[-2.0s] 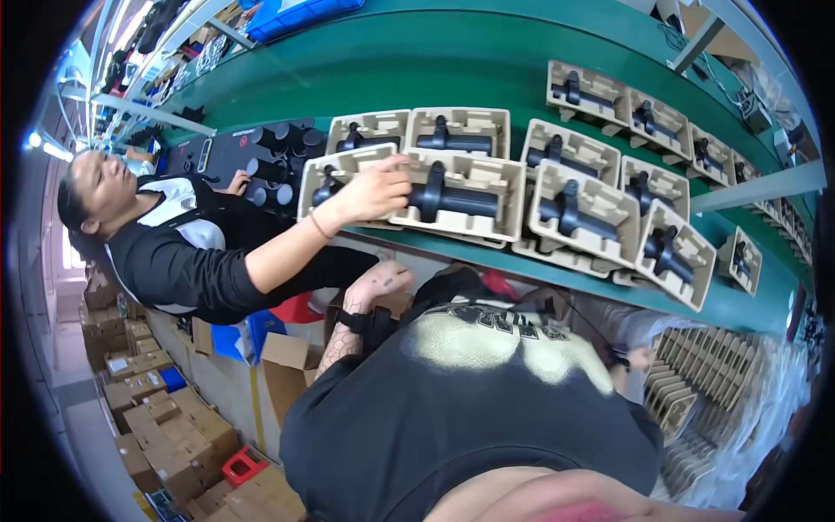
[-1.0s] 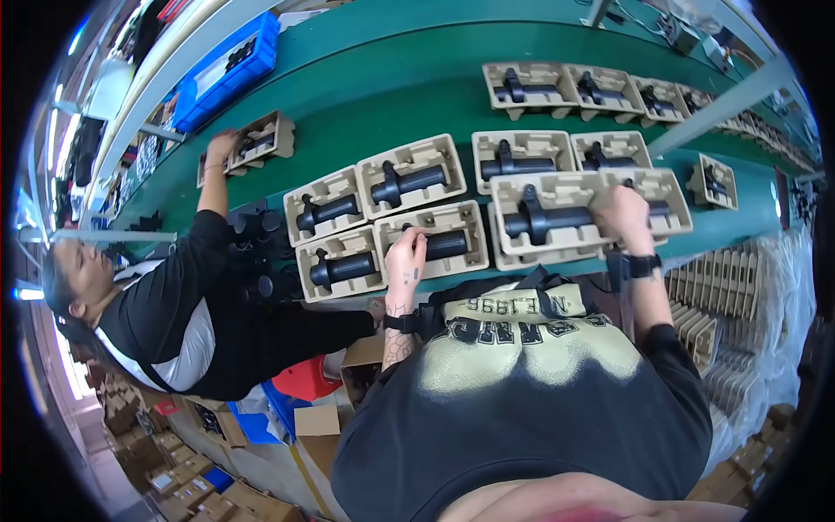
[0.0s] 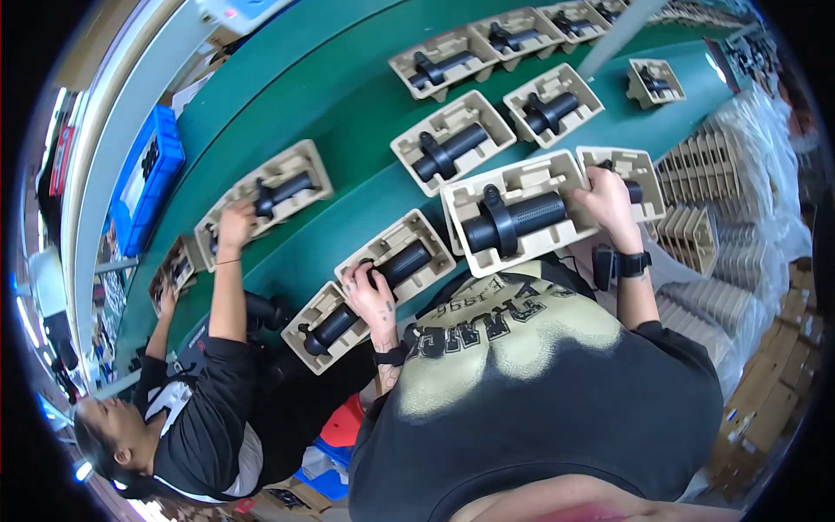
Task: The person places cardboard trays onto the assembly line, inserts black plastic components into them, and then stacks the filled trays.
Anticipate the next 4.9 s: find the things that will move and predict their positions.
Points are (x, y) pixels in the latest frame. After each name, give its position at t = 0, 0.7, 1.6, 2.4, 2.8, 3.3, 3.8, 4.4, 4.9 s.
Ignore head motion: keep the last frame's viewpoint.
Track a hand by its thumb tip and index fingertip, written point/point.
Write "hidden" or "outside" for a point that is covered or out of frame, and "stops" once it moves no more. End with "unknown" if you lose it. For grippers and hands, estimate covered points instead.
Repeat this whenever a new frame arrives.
cardboard tray with black component: (515, 215) (424, 110) (319, 151) (366, 110) stops
cardboard tray with black component: (624, 187) (586, 49) (405, 95) (456, 60) stops
cardboard tray with black component: (451, 142) (451, 142) (451, 142) (450, 152) (448, 147) (389, 226) (330, 293) (303, 276) (297, 288)
cardboard tray with black component: (553, 106) (553, 106) (553, 106) (563, 114) (549, 107) (488, 179) (421, 243) (384, 243) (386, 251)
cardboard tray with black component: (520, 248) (520, 248) (520, 248) (520, 248) (512, 214) (575, 198) (511, 185) (464, 189) (475, 185)
cardboard tray with black component: hidden (587, 193) hidden (589, 177) (590, 176) (634, 155) (600, 151) (572, 137) (563, 137)
left hand: (375, 272)/(368, 263) (405, 243)/(402, 233) (389, 315)/(384, 308) (531, 123)/(496, 103) (504, 130)/(472, 99) (439, 201)/(418, 159) (373, 262)/(343, 250) (348, 257)/(334, 251) (401, 286)/(383, 271)
right hand: (580, 191)/(591, 187) (516, 57)/(522, 44) (347, 122)/(357, 114) (533, 204)/(558, 179) (544, 188)/(549, 177) (605, 166)/(602, 156) (557, 156)/(560, 146) (511, 160)/(517, 151) (678, 121)/(684, 115)

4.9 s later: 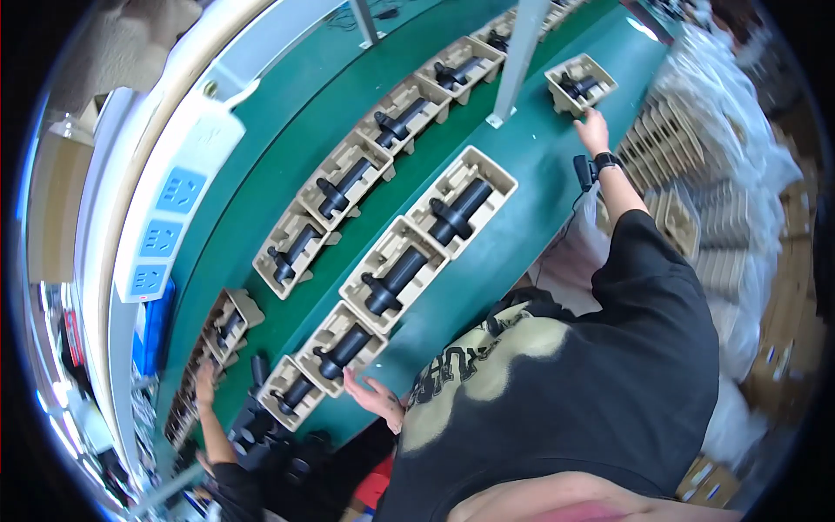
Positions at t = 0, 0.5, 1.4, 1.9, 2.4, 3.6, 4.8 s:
cardboard tray with black component: (581, 85) (572, 144) (397, 415) (339, 416) (329, 427) stops
empty cardboard tray stack: hidden hidden hidden hidden (660, 227) (652, 236) (554, 215)
left hand: (360, 377)/(342, 369) (495, 305)/(479, 295) (381, 453)/(380, 454) (305, 435)/(308, 436) (321, 345)/(321, 348) (637, 216)/(633, 206) (494, 258)/(482, 248)
right hand: (575, 124)/(581, 115) (576, 184)/(574, 176) (500, 227)/(490, 231) (525, 253)/(515, 250) (619, 279)/(621, 274) (661, 264)/(657, 262) (557, 181)/(548, 165)

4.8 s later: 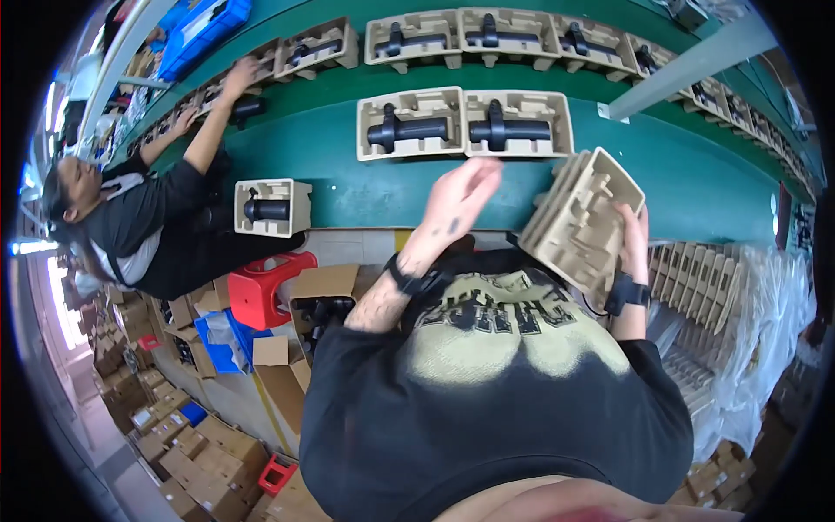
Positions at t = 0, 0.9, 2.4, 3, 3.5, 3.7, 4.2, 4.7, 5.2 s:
cardboard tray with black component: (411, 125) (393, 123) (361, 52) stops
cardboard tray with black component: (517, 125) (513, 115) (412, 108) stops
empty cardboard tray stack: (587, 222) (500, 185) (511, 213) (527, 212) (509, 218) (515, 223) (522, 231) (521, 224) (508, 214)
left hand: (505, 182)/(505, 168) (479, 107)/(462, 106) (445, 207)/(443, 201) (453, 196)/(433, 205) (505, 197)/(504, 192) (513, 207)/(508, 196) (512, 216)/(500, 189) (514, 212)/(504, 182) (500, 198)/(488, 177)
right hand: (615, 201)/(621, 186) (553, 179)/(565, 164) (576, 219)/(578, 198) (588, 210)/(589, 177) (532, 253)/(525, 180) (534, 256)/(517, 177) (537, 264)/(521, 179) (538, 264)/(528, 177) (527, 255)/(513, 170)

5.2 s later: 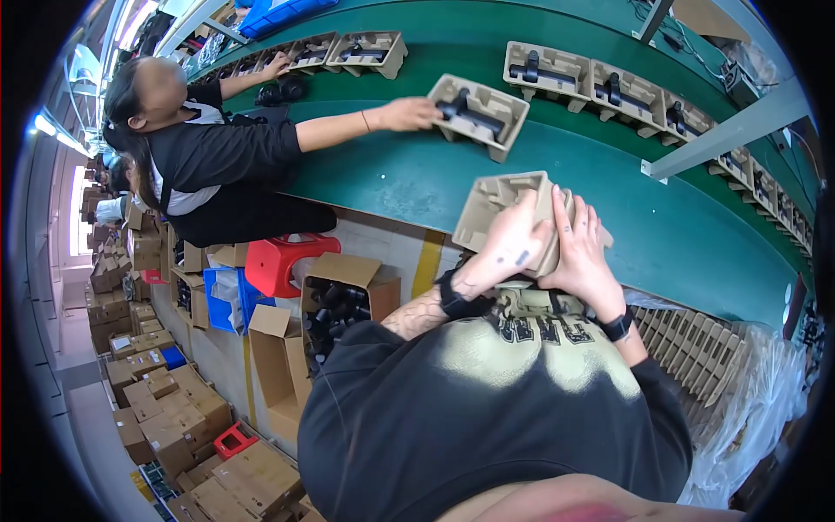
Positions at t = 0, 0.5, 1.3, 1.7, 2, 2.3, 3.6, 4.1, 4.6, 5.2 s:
empty cardboard tray stack: (541, 228) (545, 222) (524, 190) (481, 189) (458, 188) (445, 169) (415, 201) (412, 191) (378, 177) (378, 177)
cardboard tray: (502, 219) (487, 201) (346, 127) stops
black plastic cylindrical component: hidden hidden hidden hidden hidden hidden (326, 173) (331, 170) (399, 152) (390, 118)
left hand: (537, 215)/(530, 195) (507, 198)/(500, 178) (466, 169)/(457, 168) (418, 174)/(418, 170) (394, 171)/(391, 172) (381, 157)/(366, 169) (372, 231)/(372, 221) (337, 164)/(321, 154) (369, 188)/(381, 182) (286, 167)/(275, 157)
right hand: (548, 277)/(554, 192) (542, 265)/(549, 180) (570, 222)/(580, 204) (525, 213)/(533, 189) (515, 203)/(522, 176) (503, 185)/(510, 148) (465, 138)/(479, 115) (455, 179)/(462, 153) (366, 181)/(386, 140) (392, 137)/(383, 107)

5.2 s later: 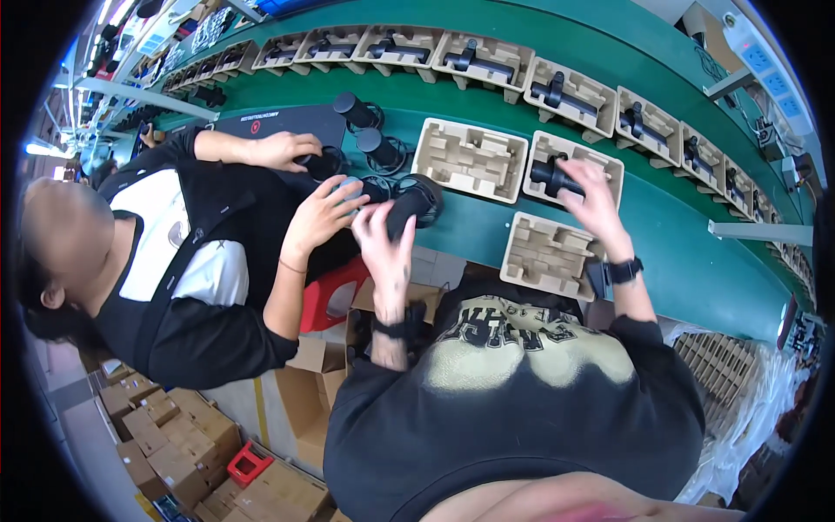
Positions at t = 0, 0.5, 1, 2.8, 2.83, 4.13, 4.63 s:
black plastic cylindrical component: (410, 206) (454, 153) stops
black plastic cylindrical component: (365, 196) (365, 196) (359, 196) (530, 239) (532, 238) (539, 236) (539, 236)
empty cardboard tray stack: hidden hidden hidden hidden hidden (699, 371) (669, 397)
left hand: (407, 218)/(387, 202) (426, 216)/(439, 218) (360, 195)/(341, 178) (538, 190)/(554, 166) (539, 190)/(555, 165) (499, 251)/(496, 215) (635, 281)/(641, 256)
right hand: (559, 201)/(553, 161) (470, 186)/(471, 144) (473, 143)/(473, 136) (524, 257)/(534, 220) (524, 259)/(535, 222) (553, 225)/(565, 212) (667, 401)/(662, 405)

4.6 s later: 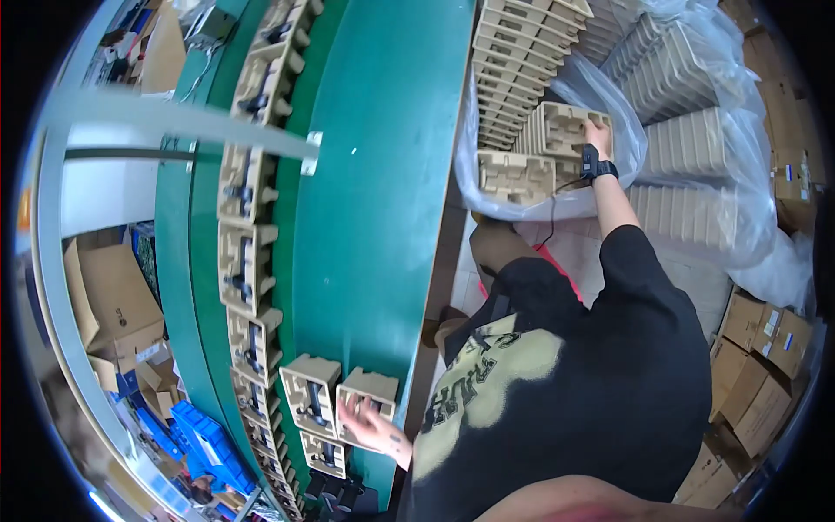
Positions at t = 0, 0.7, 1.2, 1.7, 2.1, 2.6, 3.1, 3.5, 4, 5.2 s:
empty cardboard tray stack: (571, 133) (557, 146) (573, 147) (572, 138) (576, 129) (608, 130) (390, 170) (322, 138) (343, 133) (343, 133)
cardboard tray: hidden hidden hidden hidden hidden hidden hidden hidden (279, 110) (307, 342)
left hand: (367, 403)/(344, 397) (480, 232)/(478, 217) (447, 270)/(445, 256) (439, 280)/(438, 266) (430, 271)/(431, 255) (523, 166)/(489, 113) (357, 221)/(316, 207) (258, 225)/(260, 234) (253, 193)/(263, 207) (334, 384)/(322, 385)
right hand: (579, 123)/(586, 125) (588, 167)/(586, 163) (602, 161)/(603, 160) (608, 149)/(610, 150) (621, 152)/(621, 151) (625, 79)/(621, 71) (511, 56)/(477, 28) (380, 74)/(372, 63) (360, 37)/(341, 27) (314, 298)/(295, 286)

